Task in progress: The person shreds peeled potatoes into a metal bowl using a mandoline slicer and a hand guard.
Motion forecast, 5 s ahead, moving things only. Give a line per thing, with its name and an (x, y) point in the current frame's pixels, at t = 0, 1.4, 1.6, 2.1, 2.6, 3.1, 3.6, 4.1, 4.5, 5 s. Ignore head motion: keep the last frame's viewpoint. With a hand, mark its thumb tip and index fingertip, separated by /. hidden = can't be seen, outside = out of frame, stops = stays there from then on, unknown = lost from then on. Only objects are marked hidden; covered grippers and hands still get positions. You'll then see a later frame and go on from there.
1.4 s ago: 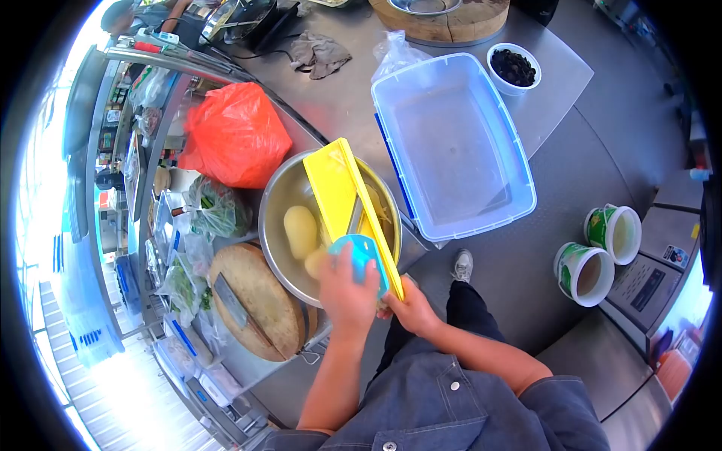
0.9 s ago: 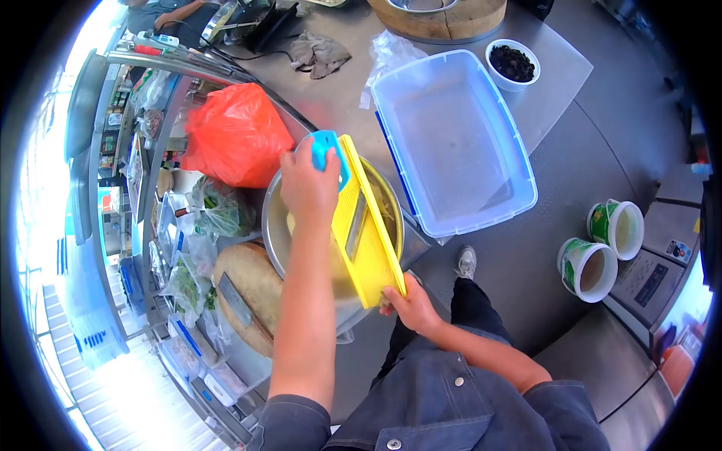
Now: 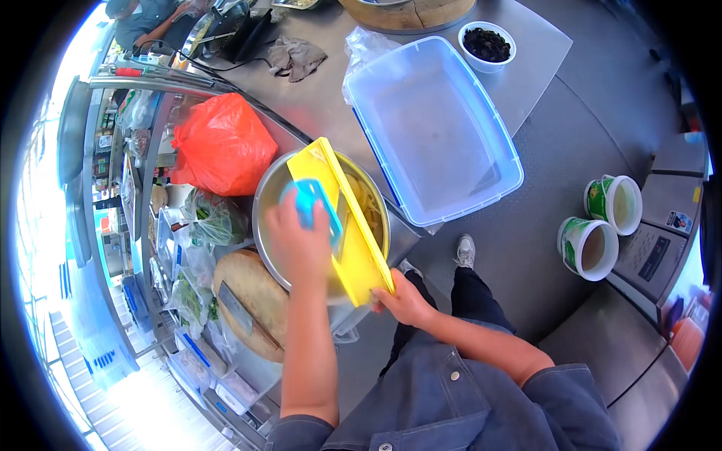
yellow mandoline slicer: (345, 223) (333, 204) (333, 209) (335, 236) (337, 231) (335, 210) (333, 213) (327, 228) (335, 217) (334, 219)
blue hand guard: (316, 212) (338, 214) (338, 218) (276, 187) (256, 257) (281, 310) (297, 310) (298, 325) (312, 339) (295, 277)
partly shredded potato piece: hidden hidden hidden hidden (264, 254) (286, 311) (302, 313) (303, 327) (318, 342) (309, 276)
left hand: (317, 206)/(294, 193) (346, 209)/(325, 195) (347, 213)/(325, 200) (278, 182)/(261, 176) (237, 252)/(243, 237) (266, 306)/(271, 294) (282, 305)/(289, 294) (285, 317)/(292, 310) (295, 333)/(303, 321) (282, 268)/(284, 253)
right hand: (376, 291)/(379, 288) (368, 277)/(375, 273) (368, 281)/(373, 276) (371, 301)/(375, 296) (371, 290)/(372, 283) (364, 271)/(361, 260) (360, 273)/(358, 263) (357, 286)/(356, 277) (368, 266)/(371, 264) (373, 267)/(375, 266)

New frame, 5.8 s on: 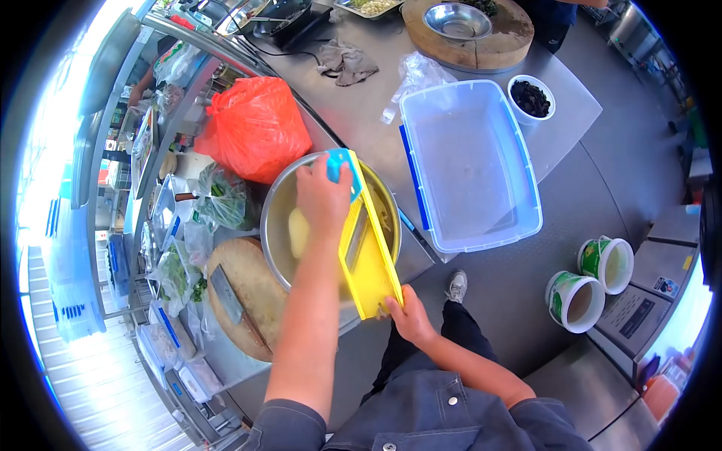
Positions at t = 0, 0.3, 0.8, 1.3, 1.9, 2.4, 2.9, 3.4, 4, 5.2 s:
yellow mandoline slicer: (362, 235) (358, 223) (358, 220) (358, 233) (357, 240) (359, 219) (362, 230) stops
blue hand guard: (343, 175) (358, 256) (370, 259) (350, 216) (330, 175) (367, 263) (336, 174) (359, 220) (374, 264) (361, 228)
left hand: (342, 171)/(323, 158) (368, 257)/(348, 239) (380, 261)/(361, 242) (356, 214)/(334, 196) (334, 167)/(315, 154) (376, 265)/(359, 247) (339, 169)/(321, 156) (368, 215)/(351, 200) (383, 263)/(365, 246) (372, 226)/(356, 211)

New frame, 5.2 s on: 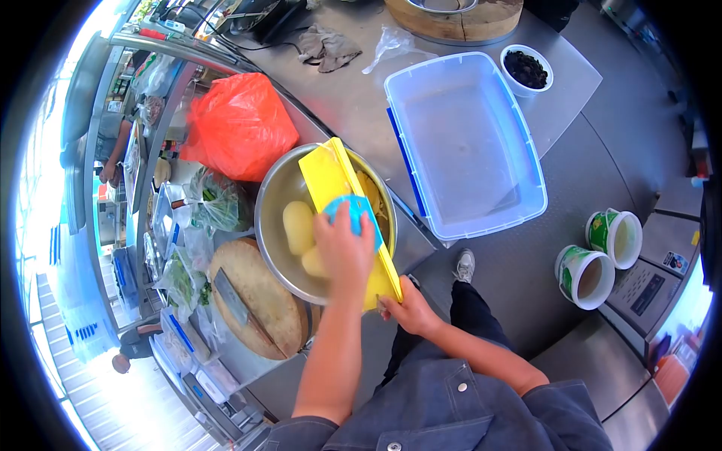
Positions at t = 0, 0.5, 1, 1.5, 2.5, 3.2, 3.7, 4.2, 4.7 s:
yellow mandoline slicer: (351, 220) (345, 218) (349, 234) (347, 214) (350, 212) (350, 213) (357, 226) (350, 219) (351, 211)
blue hand guard: (353, 222) (361, 262) (311, 178) (364, 255) (363, 249) (365, 257) (322, 156) (314, 263) (357, 261)
left hand: (364, 219)/(346, 204) (374, 260)/(353, 242) (314, 169)/(296, 161) (376, 256)/(358, 239) (377, 248)/(358, 232) (376, 254)/(358, 237) (322, 147)/(304, 140) (290, 249)/(302, 234) (371, 271)/(345, 243)

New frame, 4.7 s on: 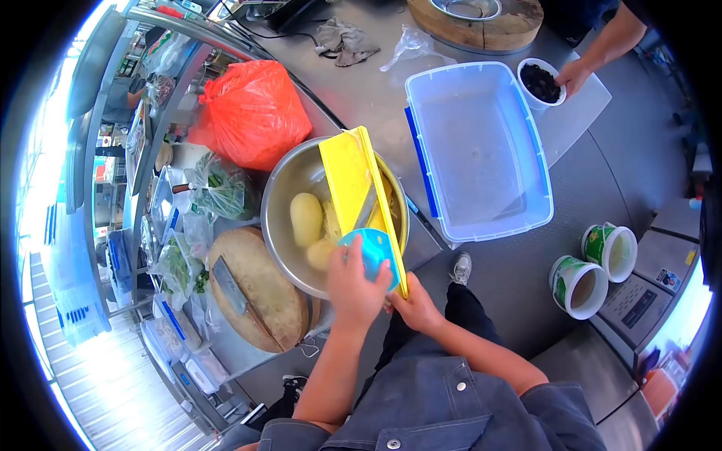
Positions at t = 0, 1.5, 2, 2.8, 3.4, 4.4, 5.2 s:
yellow mandoline slicer: (363, 206) (358, 210) (356, 210) (349, 234) (368, 215) stops
blue hand guard: (370, 257) (373, 258) (367, 228) (282, 233) (336, 244) (326, 199) (373, 211)
partly shredded potato piece: hidden hidden hidden (296, 233) hidden (331, 201) (335, 177)
left hand: (382, 268)/(359, 238) (387, 262)/(364, 237) (377, 225)/(352, 204) (276, 227)/(274, 215) (334, 243)/(320, 221) (311, 184)/(313, 169) (386, 211)/(367, 189)

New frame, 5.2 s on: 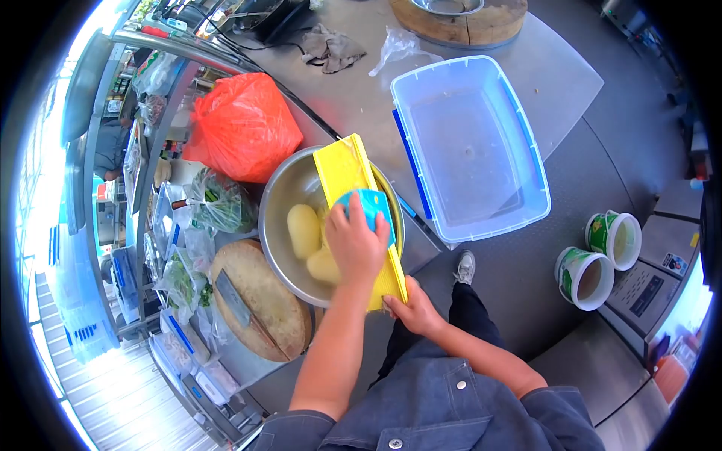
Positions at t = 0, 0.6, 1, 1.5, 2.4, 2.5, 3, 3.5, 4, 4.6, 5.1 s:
yellow mandoline slicer: (361, 220) (359, 223) (351, 221) (351, 221) (351, 221) (351, 221) (382, 212) (393, 209) (407, 212) (393, 218) (362, 227)
blue hand guard: (365, 218) (306, 238) (292, 270) (291, 316) (276, 343) (271, 341) (290, 322) (258, 304) stops
partly shredded potato piece: (326, 186) (328, 169) (328, 169) (322, 164) (187, 288) (187, 288) hidden hidden hidden hidden hidden
pile of shredded potato: (326, 224) (326, 224) (326, 224) (326, 224) (326, 224) (326, 224) (326, 224) (326, 224) (342, 220) (301, 241) (301, 241)
left hand: (379, 216)/(358, 195) (279, 234)/(291, 219) (261, 276)/(269, 261) (258, 319)/(267, 304) (250, 349)/(257, 335) (246, 345)/(247, 331) (259, 325)/(267, 311) (262, 303)/(242, 297) (349, 223)/(344, 204) (275, 216)/(277, 210) (293, 234)/(277, 216)
right hand: (386, 298)/(392, 292) (384, 296)/(393, 291) (405, 286)/(423, 263) (327, 176)/(320, 154) (203, 295)/(201, 280) (226, 289)/(223, 276) (389, 275)/(404, 269) (413, 280)/(406, 274) (432, 289)/(423, 280) (424, 281)/(416, 275) (391, 277)/(399, 282)

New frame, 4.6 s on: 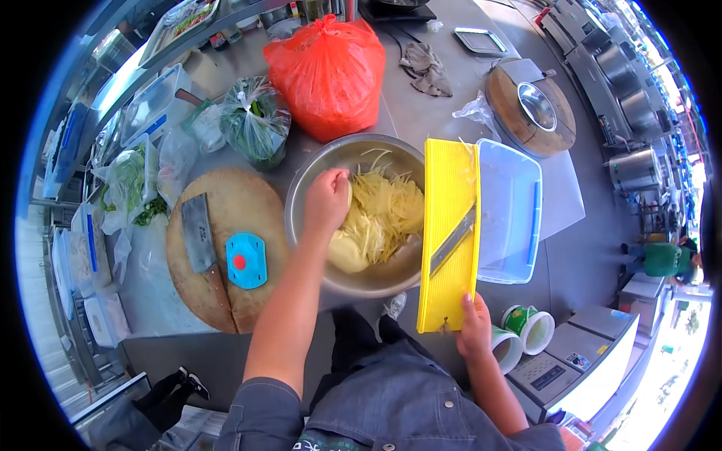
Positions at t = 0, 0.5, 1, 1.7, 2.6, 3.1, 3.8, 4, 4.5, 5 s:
yellow mandoline slicer: (450, 237) (408, 230) (413, 255) (420, 229) (418, 223) stops
blue hand guard: (246, 260) (246, 260) (246, 260) (246, 260) (246, 260) (246, 260) (237, 270) (264, 269) (340, 287) (365, 304)
long whole peeled potato: (342, 201) (342, 201) (342, 201) (334, 199) (346, 228) (409, 266) (410, 272) (401, 272) (388, 276) (397, 292)
left hand: (345, 176)/(344, 171) (368, 204)/(364, 179) (380, 173)/(381, 154) (346, 215)/(327, 184) (321, 213)/(356, 203) (317, 258)/(290, 230) (210, 270)/(221, 251) (234, 265)/(248, 248) (330, 283)/(325, 250) (365, 307)/(351, 270)
right hand: (468, 293)/(455, 288) (427, 283)/(423, 290) (441, 307)/(446, 316) (431, 275)/(421, 280) (464, 273)/(455, 277) (429, 252)/(396, 250) (433, 259)/(395, 255) (422, 262)/(390, 255) (403, 273)/(388, 249) (406, 289)/(395, 267)

